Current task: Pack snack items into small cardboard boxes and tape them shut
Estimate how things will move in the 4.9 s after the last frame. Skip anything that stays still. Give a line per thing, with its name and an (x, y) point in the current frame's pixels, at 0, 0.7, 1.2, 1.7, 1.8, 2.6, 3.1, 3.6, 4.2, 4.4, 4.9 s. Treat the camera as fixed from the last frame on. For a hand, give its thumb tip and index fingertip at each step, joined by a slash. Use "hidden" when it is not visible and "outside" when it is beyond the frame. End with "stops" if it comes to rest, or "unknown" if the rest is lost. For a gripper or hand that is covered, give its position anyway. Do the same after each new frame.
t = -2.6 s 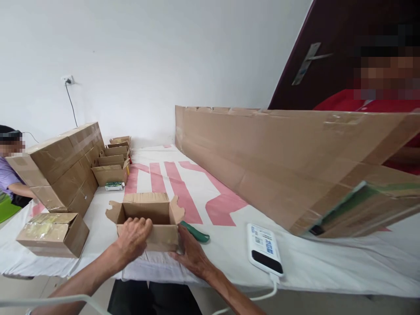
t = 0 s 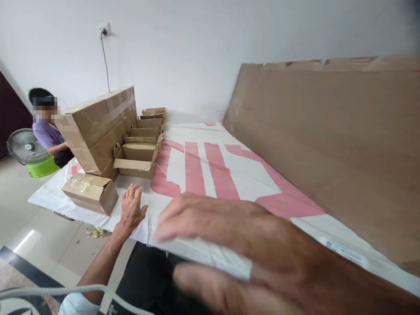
small taped cardboard box: (91, 192) (90, 194) (118, 204) (150, 212) (150, 212) (156, 214) (154, 216) (150, 217) (148, 217) stops
green utility knife: hidden (222, 216) (207, 204) (190, 199) (190, 199) (197, 201) (184, 203) (176, 203) (166, 201) (163, 202) (153, 200)
left hand: (143, 204)/(143, 189) (79, 180)/(73, 179) (103, 192)/(97, 188) (124, 200)/(128, 197) (123, 199)/(129, 199) (136, 205)/(139, 197) (136, 213)/(140, 200) stops
right hand: (188, 227)/(175, 215) (229, 225)/(229, 225) (206, 210)/(206, 212) (188, 206)/(185, 208) (188, 206)/(186, 209) (196, 210)/(193, 210) (190, 206)/(186, 208) (181, 205)/(188, 216) (172, 205)/(174, 210) (170, 205)/(170, 210) (161, 201)/(165, 208)

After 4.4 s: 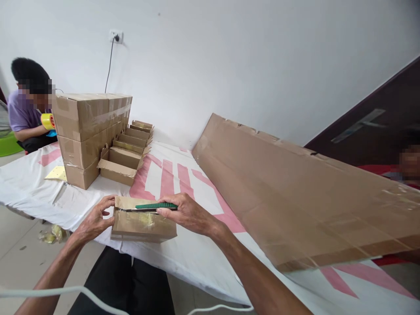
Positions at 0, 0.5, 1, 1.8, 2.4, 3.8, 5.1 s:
green utility knife: (154, 207) (145, 204) (138, 205) (163, 208) (201, 212) (188, 244) (188, 244)
left hand: (120, 217)/(124, 206) (119, 217)/(125, 205) (119, 218)/(125, 206) (115, 219)/(123, 204) (118, 212)/(123, 197) (118, 201)/(124, 185) (123, 235)/(123, 198)
right hand: (160, 211)/(158, 216) (153, 206)/(155, 214) (145, 207)/(142, 211) (169, 209)/(172, 215) (201, 218)/(195, 209) (165, 227)/(152, 219) (173, 219)/(171, 221)

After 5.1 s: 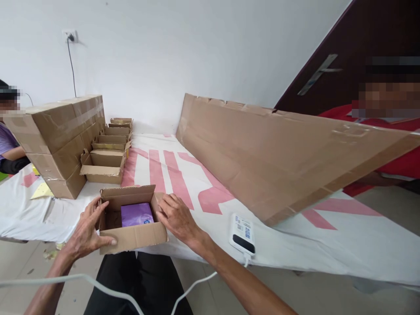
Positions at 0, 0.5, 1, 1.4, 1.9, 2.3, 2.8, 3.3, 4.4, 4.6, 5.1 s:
small taped cardboard box: (131, 220) (130, 217) (130, 219) (127, 222) (127, 223) (127, 222) (132, 220) (141, 227) stops
purple snack packet: (136, 215) (136, 215) (131, 217) (125, 219) (124, 221) (123, 218) (133, 202) (134, 200) (132, 183) (132, 175) (132, 173)
left hand: (114, 238)/(109, 202) (116, 237)/(110, 191) (118, 240)/(111, 195) (121, 243)/(113, 197) (122, 242)/(113, 198) (120, 241)/(113, 198) (118, 220)/(113, 192) (125, 197)/(124, 183) (122, 185)/(119, 183) (127, 186)/(122, 185) (130, 183)/(125, 183)
right hand: (160, 209)/(158, 212) (153, 211)/(154, 216) (139, 219)/(142, 212) (136, 218)/(141, 211) (135, 215)/(139, 215) (134, 212)/(140, 203) (148, 191)/(153, 182) (142, 184)/(145, 176) (140, 181)/(141, 171) (140, 170)/(143, 165) (140, 167)/(141, 165)

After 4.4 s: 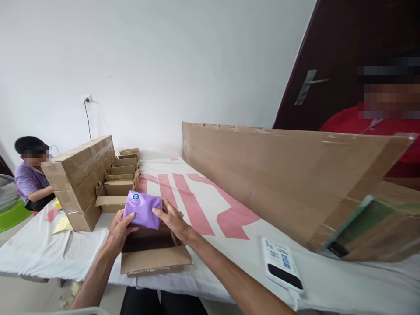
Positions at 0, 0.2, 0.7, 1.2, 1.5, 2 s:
purple snack packet: (143, 210) (143, 202) (144, 200) (144, 201) (149, 206) (189, 199)
left hand: (135, 212)/(133, 211) (140, 213)/(136, 213) (143, 211)/(138, 211) (143, 211)/(138, 212) (143, 220)/(141, 207) (137, 281)/(141, 262)
right hand: (151, 208)/(152, 198) (151, 197)/(154, 192) (151, 194)/(152, 191) (150, 195)/(152, 192) (154, 212)/(153, 197) (191, 203)/(196, 195)

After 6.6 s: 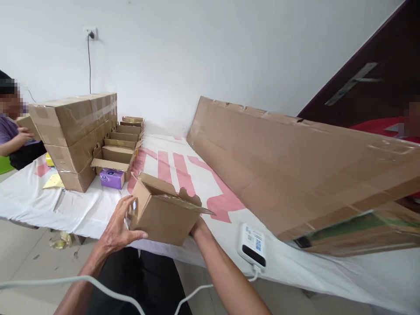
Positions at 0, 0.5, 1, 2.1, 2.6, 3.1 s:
small taped cardboard box: (165, 212) (137, 209) (142, 213) (159, 222) (164, 227) (173, 225)
purple snack packet: (112, 179) (112, 179) (112, 179) (112, 179) (112, 179) (116, 170)
left hand: (147, 234)/(137, 197) (110, 202)/(113, 201) (117, 203)/(117, 199) (136, 225)/(130, 223) (128, 200)/(122, 190) (129, 182)/(123, 175)

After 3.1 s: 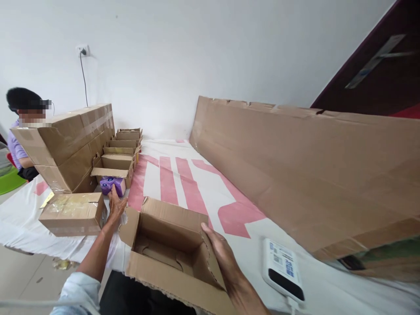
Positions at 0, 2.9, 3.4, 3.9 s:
small taped cardboard box: (174, 254) (109, 187) (104, 182) (104, 182)
green utility knife: hidden hidden (193, 236) (186, 226)
left hand: (128, 197)/(122, 188) (119, 217)/(105, 206) unknown
right hand: (198, 221)/(192, 231) (130, 170)/(128, 172) (126, 194)/(122, 188) (183, 230)/(184, 226)

